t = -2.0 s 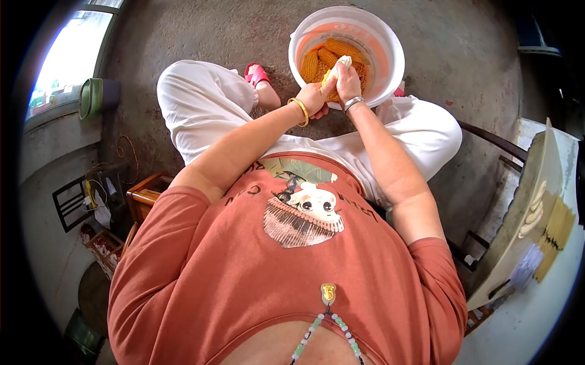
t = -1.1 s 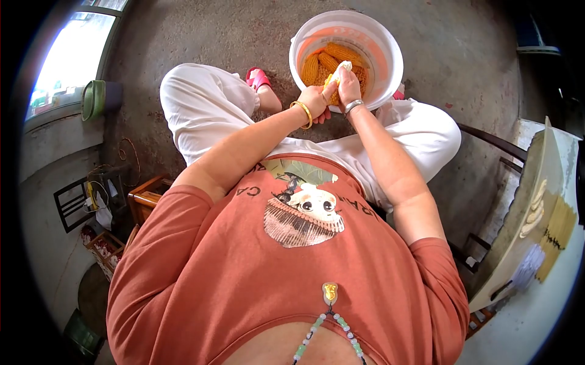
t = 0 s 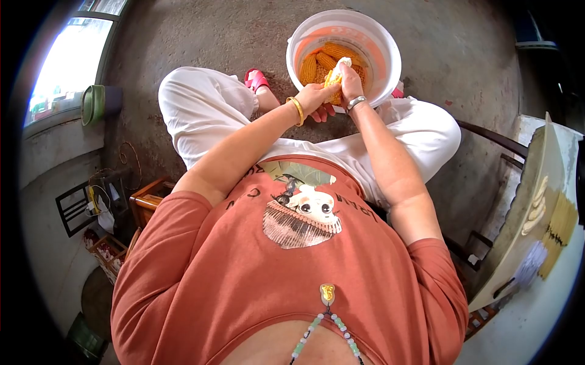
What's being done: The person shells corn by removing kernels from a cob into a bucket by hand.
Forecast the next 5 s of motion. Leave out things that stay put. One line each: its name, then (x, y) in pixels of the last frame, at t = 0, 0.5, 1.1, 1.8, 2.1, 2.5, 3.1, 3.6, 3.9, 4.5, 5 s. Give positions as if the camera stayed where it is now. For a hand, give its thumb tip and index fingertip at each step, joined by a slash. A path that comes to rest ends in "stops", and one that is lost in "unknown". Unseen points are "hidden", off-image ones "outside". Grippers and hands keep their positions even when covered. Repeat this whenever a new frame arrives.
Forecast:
left hand: (335, 81)/(336, 101) (332, 83)/(333, 102) (325, 82)/(329, 101) (325, 86)/(328, 101) (334, 91)/(327, 104) (328, 90)/(321, 102) (330, 92)/(320, 104) (330, 89)/(319, 103) (330, 92)/(318, 102) (335, 96)/(318, 105) (336, 95)/(319, 105)
right hand: (342, 63)/(332, 67) (344, 63)/(331, 67) (335, 68)/(325, 70) (337, 65)/(323, 67) (335, 67)/(328, 69) (335, 67)/(325, 68) (335, 67)/(328, 70) (335, 65)/(330, 70) (334, 68)/(328, 68) (331, 68)/(328, 69) (327, 74)/(327, 72)

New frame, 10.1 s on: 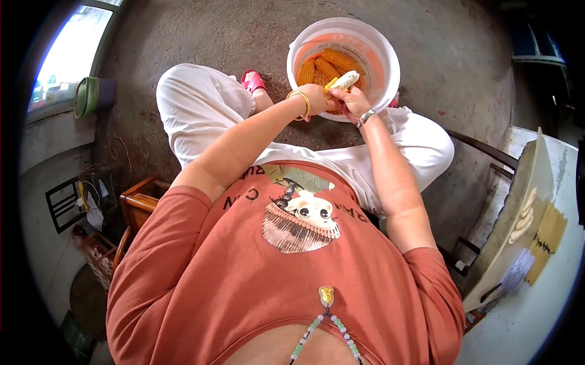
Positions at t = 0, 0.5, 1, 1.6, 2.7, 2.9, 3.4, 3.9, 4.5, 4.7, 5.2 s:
left hand: (337, 106)/(314, 110) (344, 99)/(321, 106) (336, 86)/(322, 103) (338, 91)/(322, 98) (336, 82)/(328, 94) (334, 81)/(334, 96) (339, 87)/(333, 83) (336, 92)/(339, 90) (338, 93)/(333, 90) (336, 92)/(330, 92) (339, 94)/(332, 99)
right hand: (332, 90)/(332, 84) (341, 77)/(335, 79) (336, 76)/(335, 79) (337, 77)/(334, 80) (345, 75)/(341, 83) (350, 74)/(344, 82) (346, 74)/(344, 81) (343, 75)/(343, 83) (342, 76)/(346, 85) (343, 76)/(348, 84) (343, 76)/(349, 82)

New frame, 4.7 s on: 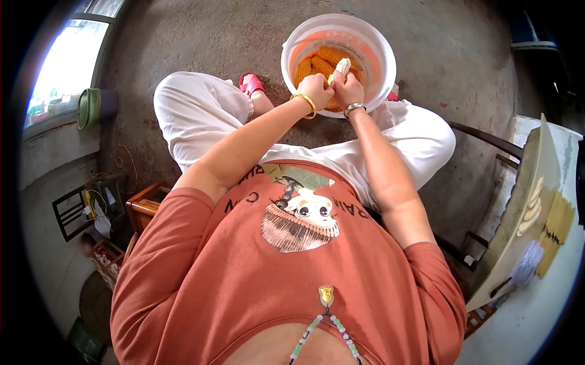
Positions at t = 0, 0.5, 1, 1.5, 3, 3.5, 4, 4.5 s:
right hand: (336, 72)/(342, 80) (335, 72)/(344, 77) (333, 73)/(341, 78) (349, 64)/(346, 73) (337, 73)/(342, 75) (334, 80)/(337, 78) (331, 85)/(339, 83) (338, 83)/(341, 80)

